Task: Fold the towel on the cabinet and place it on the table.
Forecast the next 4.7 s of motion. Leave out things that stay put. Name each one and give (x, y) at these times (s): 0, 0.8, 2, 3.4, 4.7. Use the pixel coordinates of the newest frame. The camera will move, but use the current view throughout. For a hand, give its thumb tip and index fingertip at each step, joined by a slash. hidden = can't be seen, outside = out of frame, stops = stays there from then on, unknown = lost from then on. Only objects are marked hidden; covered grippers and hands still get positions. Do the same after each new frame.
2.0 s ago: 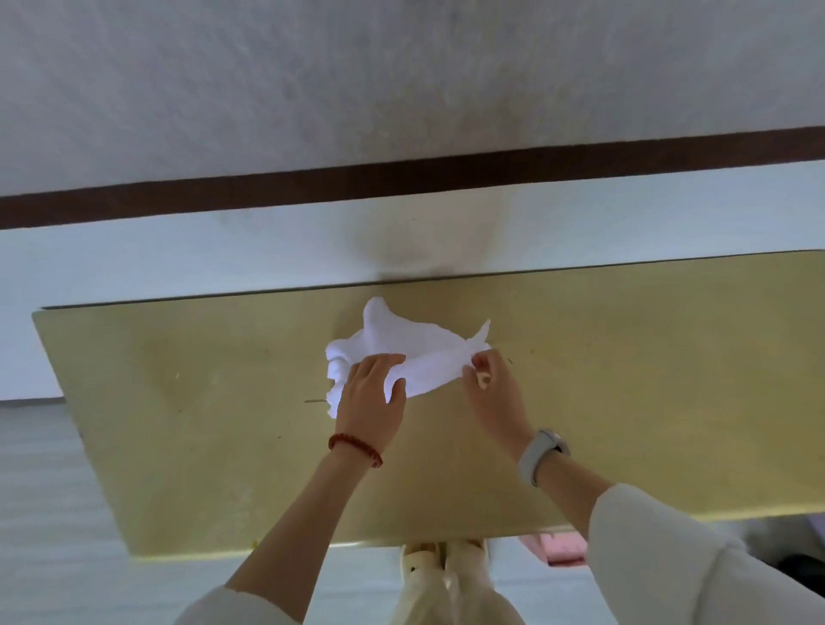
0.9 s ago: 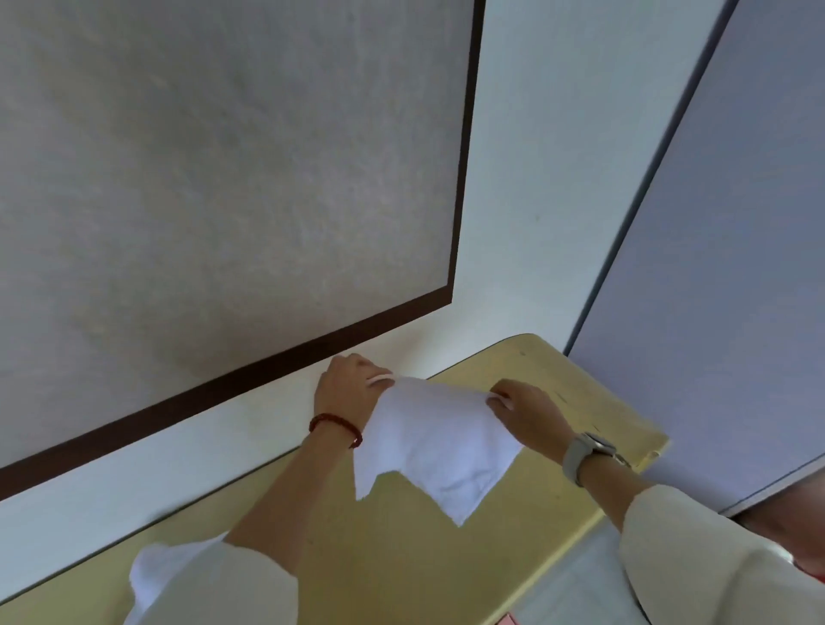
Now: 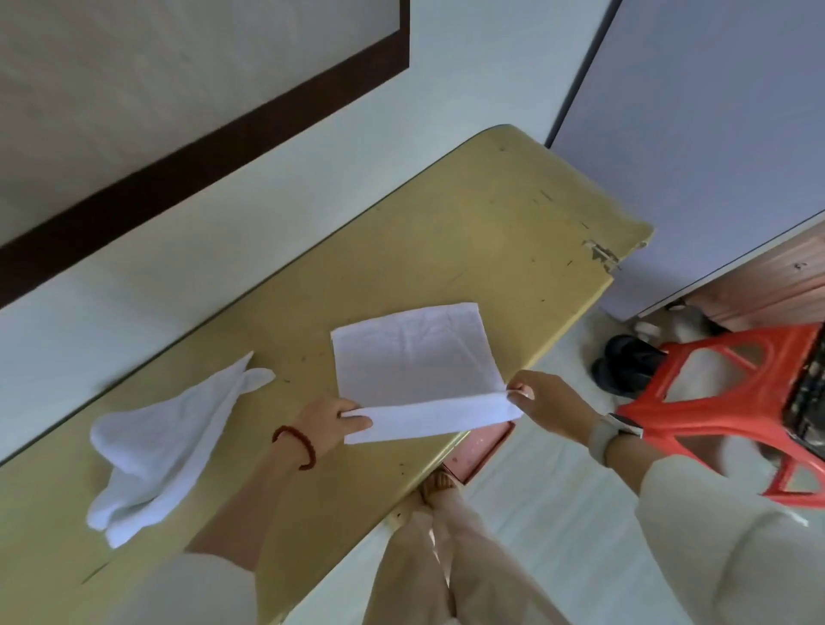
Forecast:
white towel with red print: (419, 376) (413, 353) (408, 354) (415, 347) (376, 328)
left hand: (372, 419)/(364, 425) (335, 327)/(335, 330) (368, 320)/(373, 326) (390, 364)/(392, 353) (371, 391)/(379, 384)
right hand: (510, 387)/(505, 384) (475, 298)/(470, 296) (416, 307)/(413, 313) (461, 315)/(456, 313) (435, 369)/(433, 371)

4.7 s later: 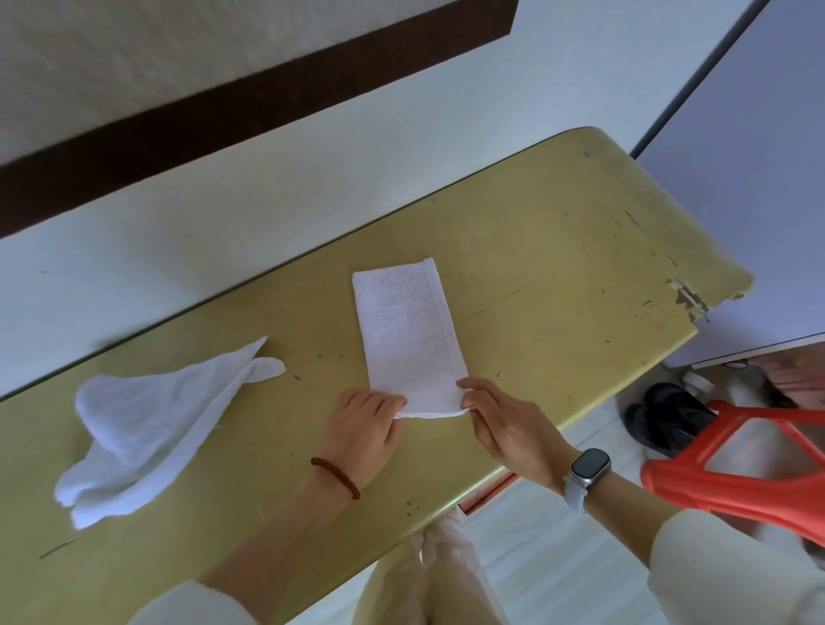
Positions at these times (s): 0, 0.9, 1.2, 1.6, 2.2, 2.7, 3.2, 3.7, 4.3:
white towel with red print: (409, 340) (413, 353) (411, 344) (410, 344) (409, 337) (408, 340) (414, 338) (412, 339) (405, 319)
left hand: (390, 413)/(400, 405) (375, 327)/(372, 332) (369, 303)/(365, 323) (367, 305)/(362, 317) (397, 354)/(394, 332) (399, 362)/(383, 325) (391, 354)/(382, 334) (391, 356)/(381, 339) (378, 336)/(380, 323)
right hand: (471, 406)/(466, 406) (455, 324)/(456, 333) (447, 297)/(448, 311) (445, 295)/(448, 302) (436, 353)/(426, 324) (422, 354)/(413, 319) (456, 322)/(463, 325) (437, 320)/(439, 331) (453, 296)/(441, 285)

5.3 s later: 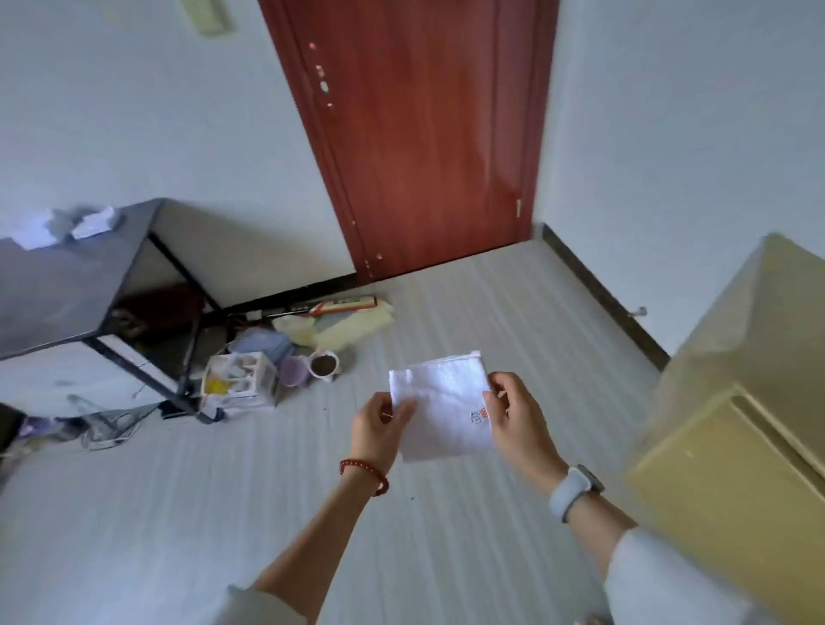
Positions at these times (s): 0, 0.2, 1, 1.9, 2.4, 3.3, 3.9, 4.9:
white towel with red print: (442, 406) (294, 393) outside outside (41, 217) (55, 226) outside hidden
left hand: (411, 402)/(397, 421) (264, 396)/(274, 410) outside outside (33, 218)/(41, 224) (59, 230)/(58, 223) outside (261, 337)/(289, 339)
right hand: (489, 391)/(486, 385) (338, 372)/(339, 366) (12, 314)/(18, 313) (3, 235)/(13, 238) (59, 211)/(66, 212) (71, 226)/(75, 218) (15, 196)/(19, 199) (277, 415)/(300, 405)

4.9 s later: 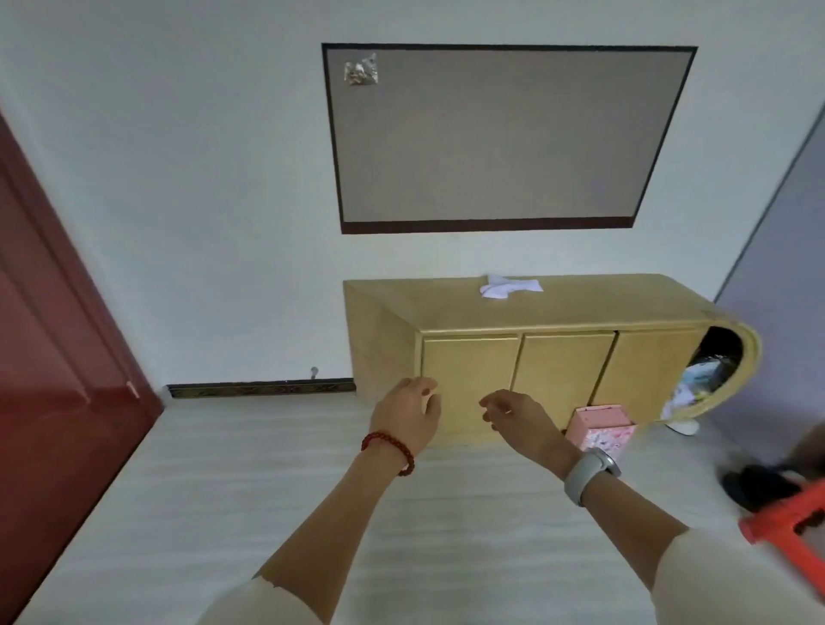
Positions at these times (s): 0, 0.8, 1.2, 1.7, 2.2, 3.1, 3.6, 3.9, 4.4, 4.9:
plain white towel: (508, 286) (508, 286) (508, 286) (511, 285) (495, 263) (461, 312) (462, 322) (463, 312) (429, 239) (471, 314)
left hand: (434, 394)/(435, 386) (521, 267)/(521, 266) (520, 281)/(515, 274) (507, 276)/(506, 276) (496, 255)/(486, 248) (451, 310)/(438, 310) (446, 320)/(444, 324) (439, 306)/(437, 309) (421, 234)/(420, 235) (469, 314)/(467, 315)
right hand: (489, 405)/(477, 404) (559, 276)/(552, 276) (550, 280)/(543, 279) (526, 283)/(522, 283) (508, 247)/(507, 249) (469, 290)/(463, 292) (452, 299)/(441, 299) (453, 287)/(451, 290) (455, 223)/(451, 225) (501, 296)/(497, 301)

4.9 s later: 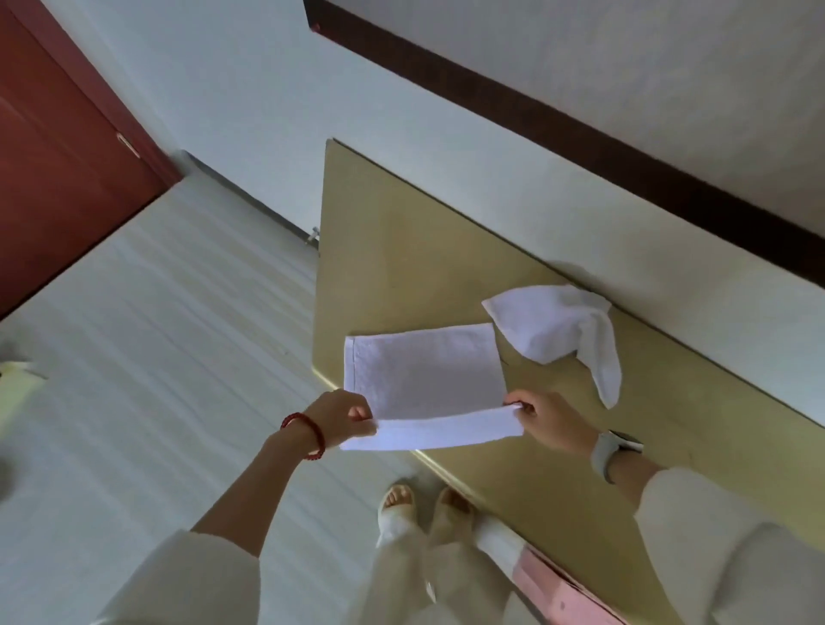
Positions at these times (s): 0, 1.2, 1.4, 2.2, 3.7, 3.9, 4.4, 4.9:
plain white towel: (428, 387) (414, 376) (413, 376) (418, 374) (407, 373) stops
left hand: (376, 422)/(365, 425) (364, 347)/(363, 348) (385, 345)/(384, 349) (391, 341)/(391, 350) (349, 345)/(351, 351) (346, 349)/(349, 350) (367, 343)/(365, 332) (388, 346)/(377, 322)
right hand: (518, 404)/(504, 400) (462, 347)/(454, 338) (435, 349)/(434, 349) (439, 337)/(435, 340) (385, 334)/(384, 341) (418, 338)/(408, 325) (454, 352)/(453, 332) (469, 385)/(459, 372)

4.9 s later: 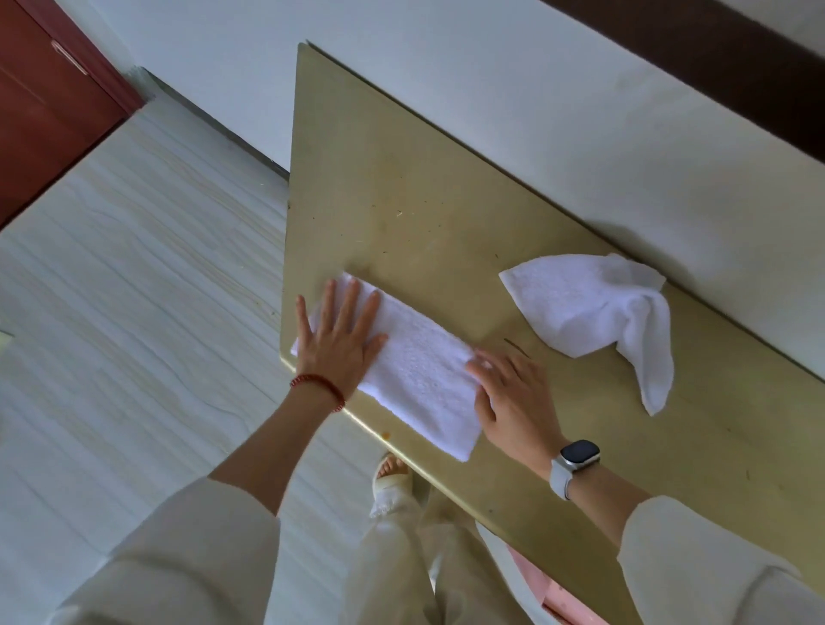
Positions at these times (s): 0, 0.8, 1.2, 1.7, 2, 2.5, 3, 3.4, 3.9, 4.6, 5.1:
plain white towel: (406, 366) (396, 351) (397, 358) (399, 359) (397, 356) (390, 348) (400, 375) (401, 391) (394, 376) stops
left hand: (379, 330)/(366, 296) (426, 464)/(410, 429) (386, 442)/(407, 432) (389, 456)/(408, 433) (385, 441)/(400, 421) (401, 412)/(409, 412) (388, 425)/(388, 426) (344, 376)/(356, 399) (335, 347)/(342, 371) (349, 361)/(349, 346) (345, 355)/(349, 353)
right hand: (483, 384)/(470, 365) (495, 423)/(478, 419) (490, 428)/(483, 432) (490, 434)/(478, 433) (483, 434)/(473, 427) (435, 429)/(460, 396) (482, 421)/(475, 415) (437, 349)/(442, 350) (422, 318)/(435, 337) (422, 323)/(419, 320) (417, 311)/(414, 316)

